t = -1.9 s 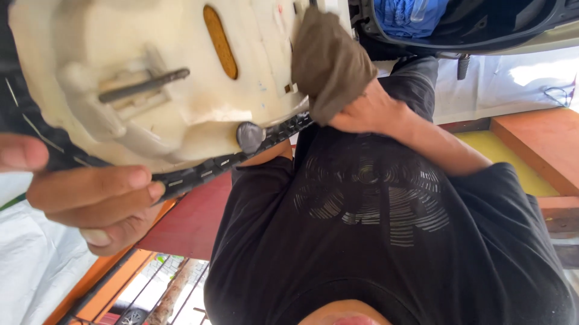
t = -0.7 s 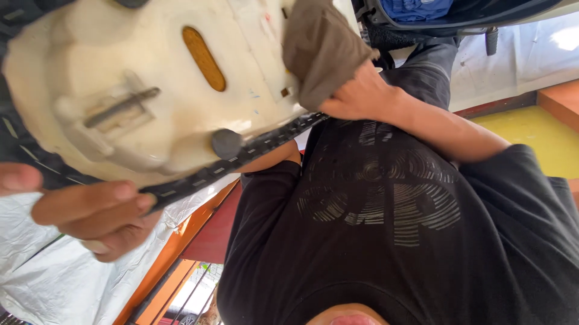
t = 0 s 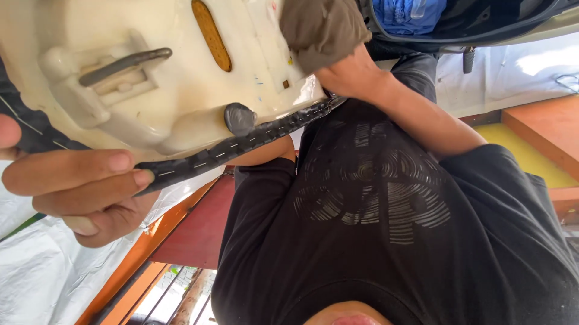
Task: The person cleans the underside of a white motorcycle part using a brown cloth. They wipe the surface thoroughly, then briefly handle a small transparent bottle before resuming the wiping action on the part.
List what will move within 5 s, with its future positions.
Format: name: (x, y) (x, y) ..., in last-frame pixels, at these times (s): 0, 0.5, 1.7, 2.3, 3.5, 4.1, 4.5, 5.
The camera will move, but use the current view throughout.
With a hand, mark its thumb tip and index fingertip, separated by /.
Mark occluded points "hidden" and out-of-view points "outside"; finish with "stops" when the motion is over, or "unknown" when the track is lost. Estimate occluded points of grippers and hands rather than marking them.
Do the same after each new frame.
brown cloth: (322, 32) (318, 36) (317, 30) (320, 49) (328, 53) (320, 41) (318, 40) (324, 51)
left hand: (101, 203)/(136, 177) (76, 218)/(104, 206) (70, 227)/(141, 184) (82, 216)/(139, 182) (89, 218)/(144, 179) (79, 221)/(143, 178) (106, 215)/(121, 180) (89, 225)/(147, 183)
right hand: (311, 64)/(303, 53) (307, 74)/(299, 56) (307, 68)/(302, 38) (306, 84)/(303, 38) (313, 83)/(308, 44) (303, 80)/(299, 35) (302, 82)/(296, 36) (305, 89)/(301, 42)

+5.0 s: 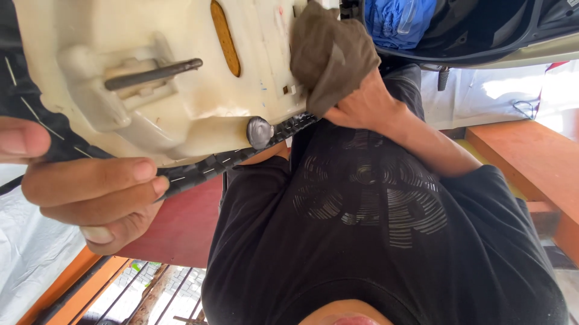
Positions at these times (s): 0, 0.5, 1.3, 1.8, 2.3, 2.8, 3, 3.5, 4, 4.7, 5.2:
brown cloth: (331, 57) (330, 50) (323, 53) (321, 42) (318, 37) (338, 27) (329, 38) (348, 49) (354, 38) (362, 38) (370, 1)
left hand: (94, 226)/(155, 181) (92, 225)/(148, 188) (75, 219)/(138, 172) (67, 200)/(129, 167) (84, 199)/(158, 159) (179, 216)/(146, 183) (277, 166)/(260, 163) (316, 53)/(285, 25) (317, 44)/(309, 16) (308, 51)/(304, 46) (325, 54)/(318, 53)
right hand: (309, 92)/(309, 46) (312, 87)/(310, 46) (313, 85)/(310, 67) (315, 78)/(306, 56) (319, 70)/(307, 58) (370, 8)/(317, 14) (358, 18)/(315, 27) (378, 22)/(326, 38) (389, 2)/(328, 20) outside/(344, 5) outside

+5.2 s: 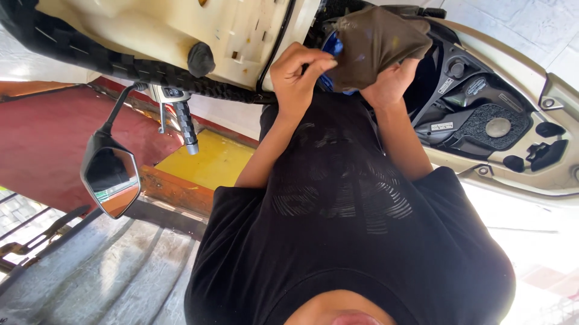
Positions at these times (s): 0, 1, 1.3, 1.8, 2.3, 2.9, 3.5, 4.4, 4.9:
brown cloth: (375, 45) (374, 55) (371, 57) (357, 63) (316, 94) (288, 102) (278, 121) (264, 119) (288, 111)
left hand: (327, 58)/(323, 52) (315, 41)/(320, 37) (322, 33)/(328, 33) (308, 68)/(307, 65) (263, 101)/(265, 98) (212, 137)/(208, 133) (200, 136)/(205, 135) (210, 131)/(215, 126) (230, 132)/(221, 125)
right hand: (428, 47)/(386, 15) (428, 48)/(382, 24) (420, 55)/(373, 29) (404, 59)/(362, 43) (344, 83)/(324, 77) (305, 92)/(289, 89) (301, 120)/(282, 110) (297, 122)/(284, 112) (306, 118)/(289, 104)

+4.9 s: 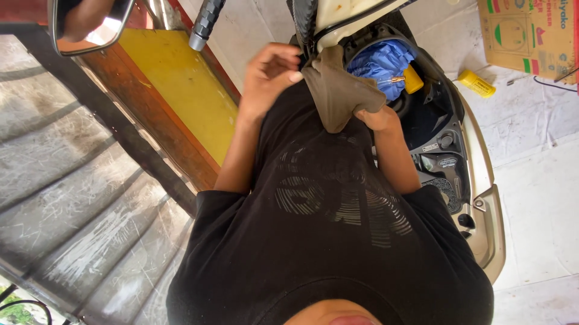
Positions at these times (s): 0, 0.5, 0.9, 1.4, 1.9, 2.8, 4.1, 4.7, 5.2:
brown cloth: (339, 88) (343, 91) (319, 55) (340, 89) (336, 73) (322, 83) (326, 97) (329, 113) (314, 58)
small clear spray bottle with gold top: (387, 82) (387, 82) (387, 82) (387, 82) (387, 82) (387, 82) (387, 82) (373, 89) (365, 94)
left hand: (298, 70)/(294, 56) (302, 68)/(299, 67) (321, 85)/(321, 78) (331, 100)/(332, 83) (302, 61)/(295, 52) (316, 83)/(317, 82) (324, 103)/(322, 92) (326, 118)/(319, 107) (295, 64)/outside
right hand: (352, 107)/(343, 82) (358, 104)/(352, 81) (398, 61)/(389, 61) (335, 103)/(347, 89) (332, 92)/(339, 89) (330, 81)/(333, 75) (370, 95)/(372, 81) (371, 82)/(384, 83) (383, 84)/(377, 89)

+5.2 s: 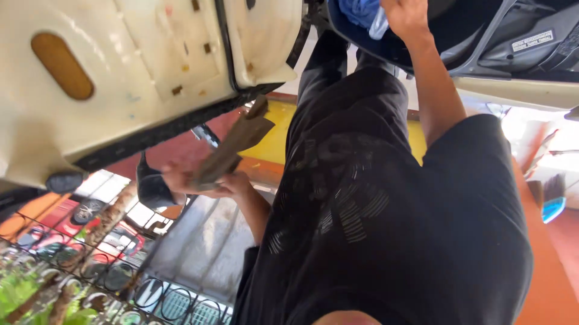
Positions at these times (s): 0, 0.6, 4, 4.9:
brown cloth: (233, 146) (172, 143) (180, 140) (180, 143)
small clear spray bottle with gold top: (380, 22) (360, 74) hidden hidden
left hand: (217, 177)/(172, 169) (174, 129)/(125, 156) (178, 138)/(161, 131) (175, 145)/(159, 132)
right hand: outside/(384, 7) (359, 67)/(358, 5) unknown

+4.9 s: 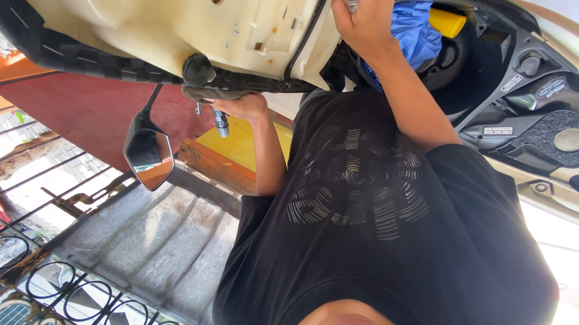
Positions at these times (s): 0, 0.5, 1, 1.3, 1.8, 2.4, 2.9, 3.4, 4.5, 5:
brown cloth: (217, 93) (215, 91) (222, 98) (241, 119) (330, 82) (350, 88) (378, 70) (375, 67) (397, 67) (373, 57)
small clear spray bottle with gold top: hidden hidden (366, 4) (391, 42) (397, 63) (410, 101) stops
left hand: (214, 91)/(199, 73) (226, 76)/(200, 76) (220, 99)/(194, 82) (240, 121)/(229, 117) (329, 88)/(300, 86) (323, 87)/(300, 70) (376, 120)/(365, 86) (347, 90)/(350, 83) (438, 131)/(466, 125) (178, 132)/(50, 122)

